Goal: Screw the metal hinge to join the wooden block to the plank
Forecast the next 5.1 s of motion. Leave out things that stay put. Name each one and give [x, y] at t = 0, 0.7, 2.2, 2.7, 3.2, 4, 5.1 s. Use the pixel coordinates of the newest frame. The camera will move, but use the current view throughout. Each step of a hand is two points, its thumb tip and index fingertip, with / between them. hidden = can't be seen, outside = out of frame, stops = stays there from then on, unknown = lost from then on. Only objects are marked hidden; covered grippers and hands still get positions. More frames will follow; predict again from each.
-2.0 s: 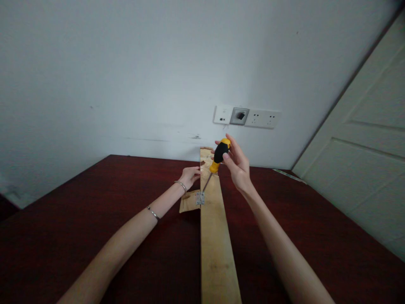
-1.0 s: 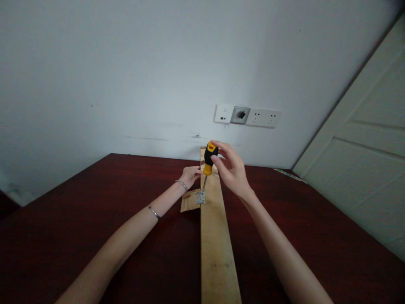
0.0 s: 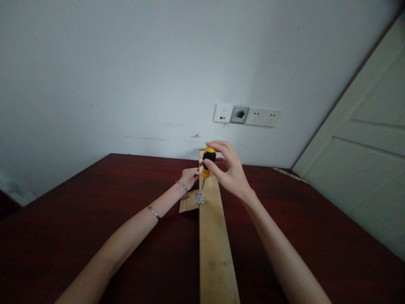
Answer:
right hand: [207, 162]/[204, 146] [207, 161]/[207, 148] [208, 164]/[202, 147] [207, 163]/[201, 148] [207, 163]/[203, 148] [207, 165]/[203, 146] [206, 171]/[205, 146]

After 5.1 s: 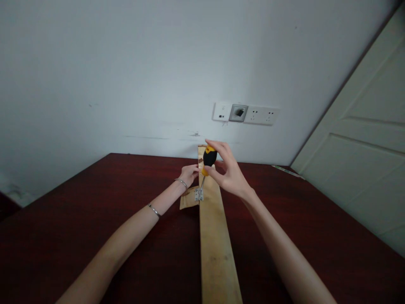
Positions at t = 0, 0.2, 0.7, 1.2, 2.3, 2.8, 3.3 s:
right hand: [206, 167]/[204, 143] [206, 166]/[206, 144] [206, 169]/[208, 141] [210, 166]/[222, 135] [208, 173]/[217, 142] [208, 173]/[215, 143] [207, 173]/[213, 144]

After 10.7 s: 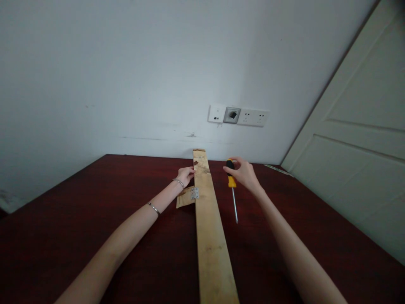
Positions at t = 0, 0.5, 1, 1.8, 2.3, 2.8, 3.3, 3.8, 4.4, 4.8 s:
yellow and black screwdriver: [232, 182] [225, 200] [225, 202] [222, 198] stops
small wooden block with metal hinge: [186, 197] [186, 197] [186, 197] [186, 197] [186, 197] [186, 197] [186, 197] [185, 192] [195, 179] [203, 192]
left hand: [196, 173]/[197, 167] [196, 173]/[196, 167] [196, 174]/[195, 168] [196, 173]/[196, 166] [196, 173]/[195, 167] [198, 170]/[198, 166] [192, 177]/[192, 173] [179, 203]/[188, 185] [198, 188]/[207, 163] [217, 189]/[214, 178]
right hand: [225, 167]/[229, 160] [218, 188]/[219, 181] [217, 190]/[218, 182] [207, 209]/[220, 190] [199, 233]/[210, 213] [202, 225]/[210, 211] [202, 224]/[210, 211] [203, 225]/[210, 209] [202, 226]/[208, 210] [200, 227]/[206, 211]

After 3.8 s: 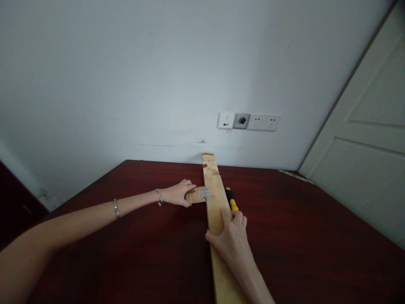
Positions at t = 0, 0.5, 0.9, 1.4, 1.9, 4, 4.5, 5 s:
long wooden plank: [220, 222] [218, 222] [217, 223] [217, 223] [224, 216] [308, 225] stops
small wooden block with metal hinge: [196, 195] [205, 183] [213, 195] [213, 196] [200, 185] [278, 203] stops
left hand: [191, 207]/[199, 189] [209, 192]/[217, 169] [227, 194]/[224, 183] [223, 202]/[224, 188] [193, 182]/[200, 164] unknown
right hand: [214, 229]/[220, 213] [213, 230]/[219, 215] [211, 231]/[217, 216] [211, 233]/[217, 216] [219, 226]/[225, 212] [317, 240]/[315, 223] stops

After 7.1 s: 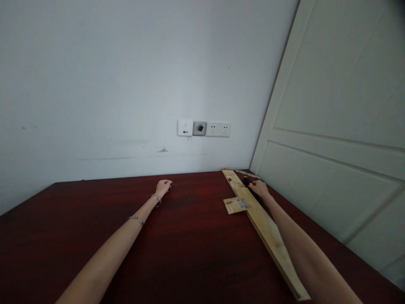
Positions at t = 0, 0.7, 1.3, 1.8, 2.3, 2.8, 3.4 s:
left hand: [171, 182]/[173, 184] [171, 182]/[173, 184] [172, 182]/[173, 185] [172, 182]/[173, 185] [173, 184]/[173, 187] [161, 195]/[166, 193] [162, 197]/[164, 192]
right hand: [249, 184]/[250, 182] [250, 185]/[254, 186] [247, 213]/[256, 206] [249, 213]/[255, 205] [217, 207]/[221, 194] [175, 206]/[179, 194] [177, 203]/[181, 196]

